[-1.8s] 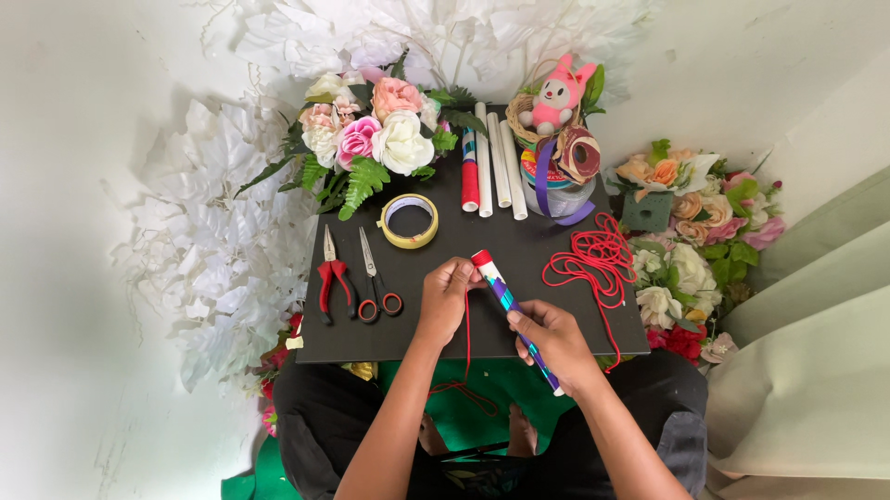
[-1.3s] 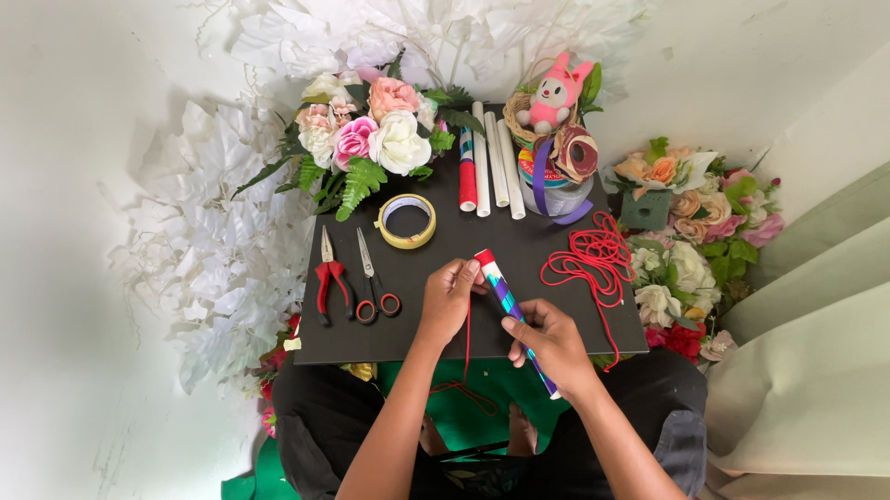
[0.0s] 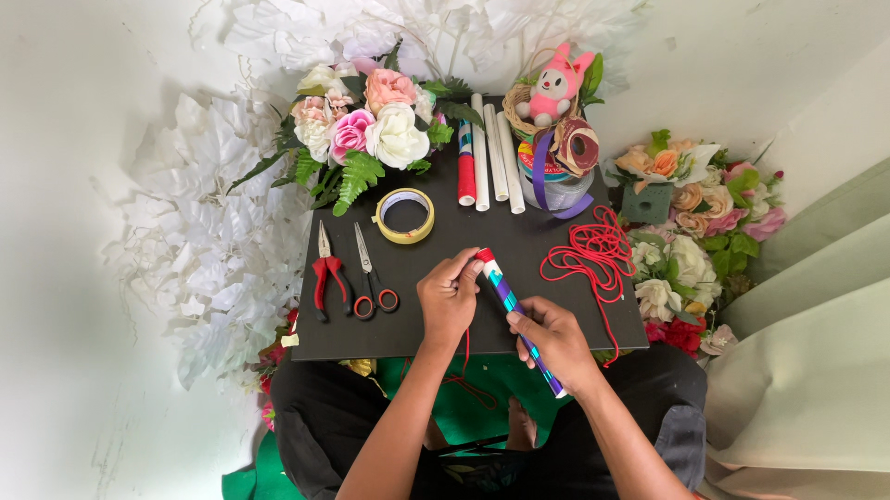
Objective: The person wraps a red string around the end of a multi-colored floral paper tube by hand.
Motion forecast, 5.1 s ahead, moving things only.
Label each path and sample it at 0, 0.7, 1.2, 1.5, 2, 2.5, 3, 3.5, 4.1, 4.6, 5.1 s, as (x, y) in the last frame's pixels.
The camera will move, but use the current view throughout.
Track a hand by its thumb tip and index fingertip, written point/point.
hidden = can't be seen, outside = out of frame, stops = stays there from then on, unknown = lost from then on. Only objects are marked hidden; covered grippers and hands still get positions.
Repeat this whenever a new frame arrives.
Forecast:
purple and teal striped paper tube: (520, 322) (521, 323) (520, 318) (522, 321) (534, 305) (533, 279) (526, 260) (523, 259) (529, 247) (532, 264) (533, 274)
red string: (467, 339) (466, 337) (467, 338) (466, 335) (467, 329) (468, 339) (466, 340) (464, 339) (472, 315) stops
left hand: (479, 261)/(478, 248) (474, 260)/(478, 251) (474, 260)/(479, 251) (476, 263)/(481, 249) (484, 267)/(492, 251) (473, 266)/(476, 252) (460, 262)/(461, 246) (461, 261)/(462, 247) (468, 259)/(470, 251) stops
right hand: (516, 317)/(510, 319) (509, 319)/(505, 323) (512, 318)/(513, 309) (518, 317)/(511, 308) (534, 322)/(528, 302) (532, 292)/(525, 268) (522, 276)/(519, 247) (518, 270)/(519, 253) (521, 259)/(526, 241) (527, 277)/(529, 259) (529, 290)/(528, 263)

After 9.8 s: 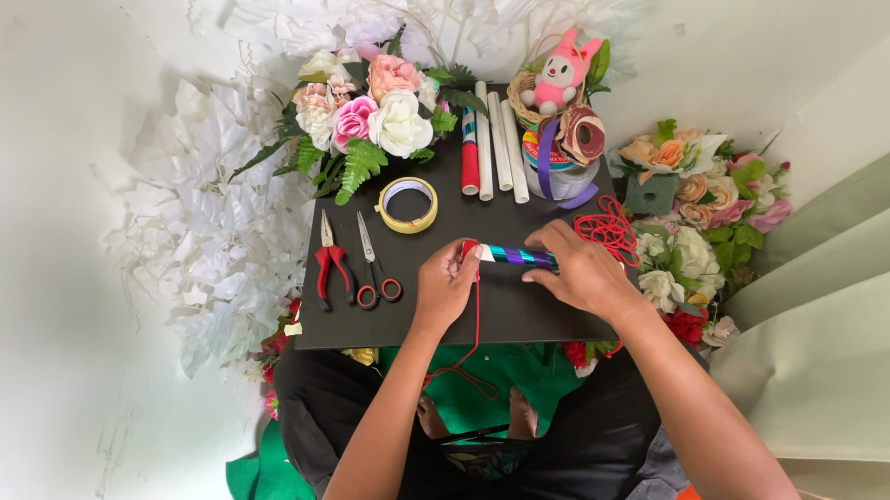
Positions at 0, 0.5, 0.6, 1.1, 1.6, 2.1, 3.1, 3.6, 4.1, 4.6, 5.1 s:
right hand: (532, 278)/(528, 247) (530, 266)/(531, 251) (529, 266)/(529, 251) (533, 278)/(531, 250) (533, 271)/(533, 252) (531, 266)/(530, 247) (530, 265)/(531, 245) (535, 265)/(534, 244) (532, 258)/(533, 238) (534, 265)/(535, 243) (529, 266)/(532, 246)

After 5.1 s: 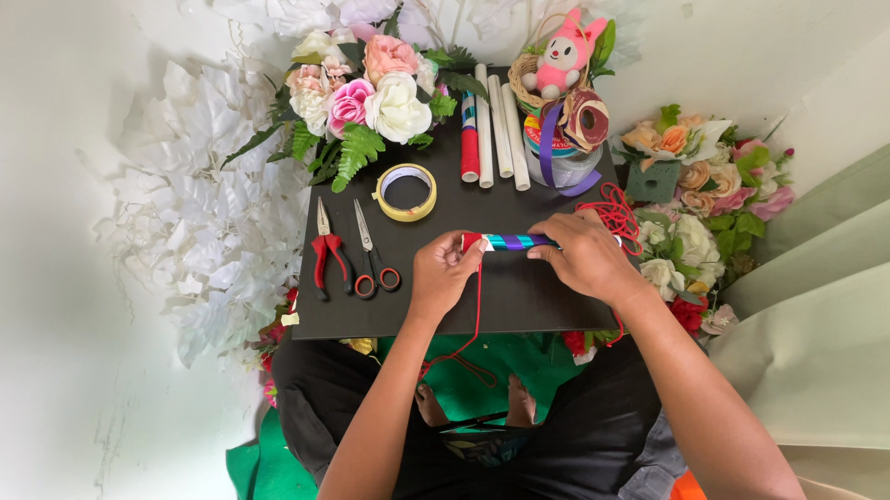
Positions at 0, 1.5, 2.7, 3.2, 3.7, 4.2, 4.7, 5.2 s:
purple and teal striped paper tube: (538, 242) (538, 246) (523, 227) (526, 231) (527, 228) (526, 228) (526, 228) (517, 211)
red string: (478, 299) (478, 298) (471, 292) (471, 294) (471, 291) (468, 289) (468, 291) (462, 288)
left hand: (481, 244)/(477, 235) (477, 242)/(472, 235) (462, 230)/(464, 231) (466, 231)/(465, 231) (468, 233)/(467, 231) (466, 232)/(464, 228) (470, 233)/(468, 231) (450, 224)/(454, 227)
right hand: (530, 255)/(534, 234) (535, 263)/(533, 234) (584, 221)/(596, 191) (589, 226)/(587, 214) (590, 225)/(593, 203) (590, 225)/(589, 209) (596, 220)/(592, 207) (611, 212)/(626, 199)

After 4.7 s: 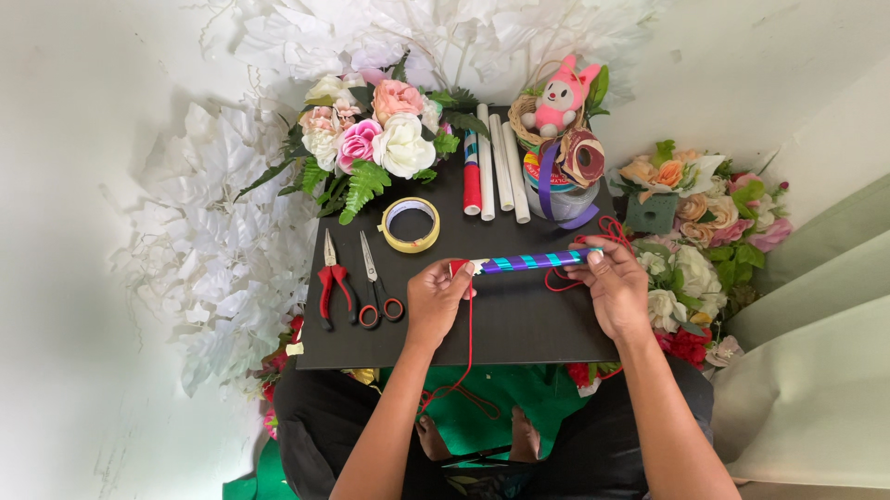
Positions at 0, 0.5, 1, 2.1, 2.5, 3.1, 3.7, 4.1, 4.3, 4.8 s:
purple and teal striped paper tube: (526, 261) (517, 244) (520, 247) (523, 246) (522, 246) (519, 232) (506, 208) (496, 204) (498, 207) (506, 207)
red string: (470, 322) (463, 319) (464, 317) (469, 323) (469, 323) (470, 322) (502, 336) (509, 333) (509, 330) (517, 328)
left hand: (472, 265)/(469, 263) (452, 257)/(456, 259) (455, 260)/(456, 257) (453, 263)/(454, 253) (451, 263)/(452, 253) (446, 258)/(452, 255) (447, 255)/(462, 264) (442, 257)/(462, 269) (442, 258)/(462, 272) (454, 260)/(485, 286)
right hand: (594, 254)/(590, 240) (608, 246)/(623, 234) (457, 290)/(469, 278) (460, 295)/(462, 299) (461, 297)/(460, 301) (465, 288)/(465, 294) (478, 287)/(476, 285) (477, 274)/(475, 261) (471, 270)/(472, 255) (475, 275)/(468, 264)

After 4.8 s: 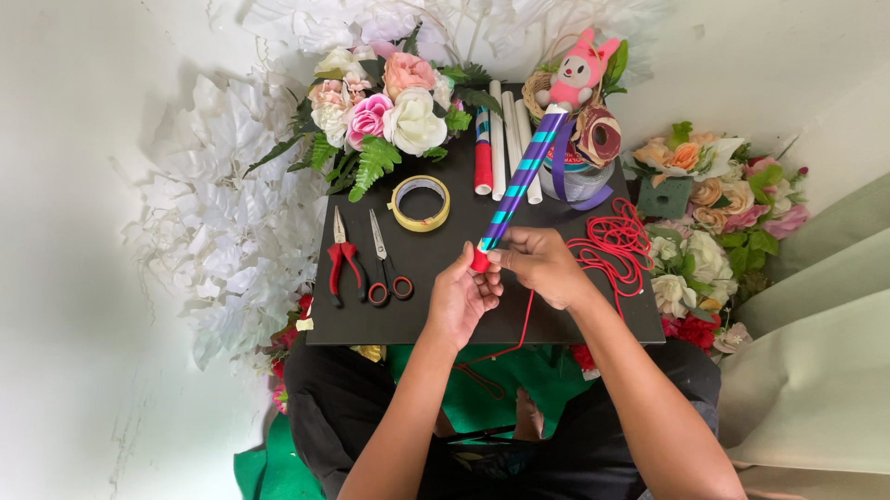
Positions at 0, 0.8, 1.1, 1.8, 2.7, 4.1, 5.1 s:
purple and teal striped paper tube: (520, 186) (543, 198) (538, 198) (541, 201) (543, 209) (545, 208) (530, 203)
red string: (528, 308) (544, 318) (536, 323) (535, 323) (534, 325) (533, 324) (528, 320)
left hand: (465, 240)/(495, 267) (502, 277)/(498, 245) (494, 278)/(491, 252) (495, 274)/(493, 254) (498, 277)/(496, 261) (489, 258)/(505, 242) (479, 247)/(503, 241)
right hand: (487, 255)/(480, 243) (511, 262)/(507, 258) (504, 263)/(507, 260) (501, 265)/(510, 265) (503, 269)/(509, 268) (500, 267)/(502, 263) (496, 260)/(495, 260)

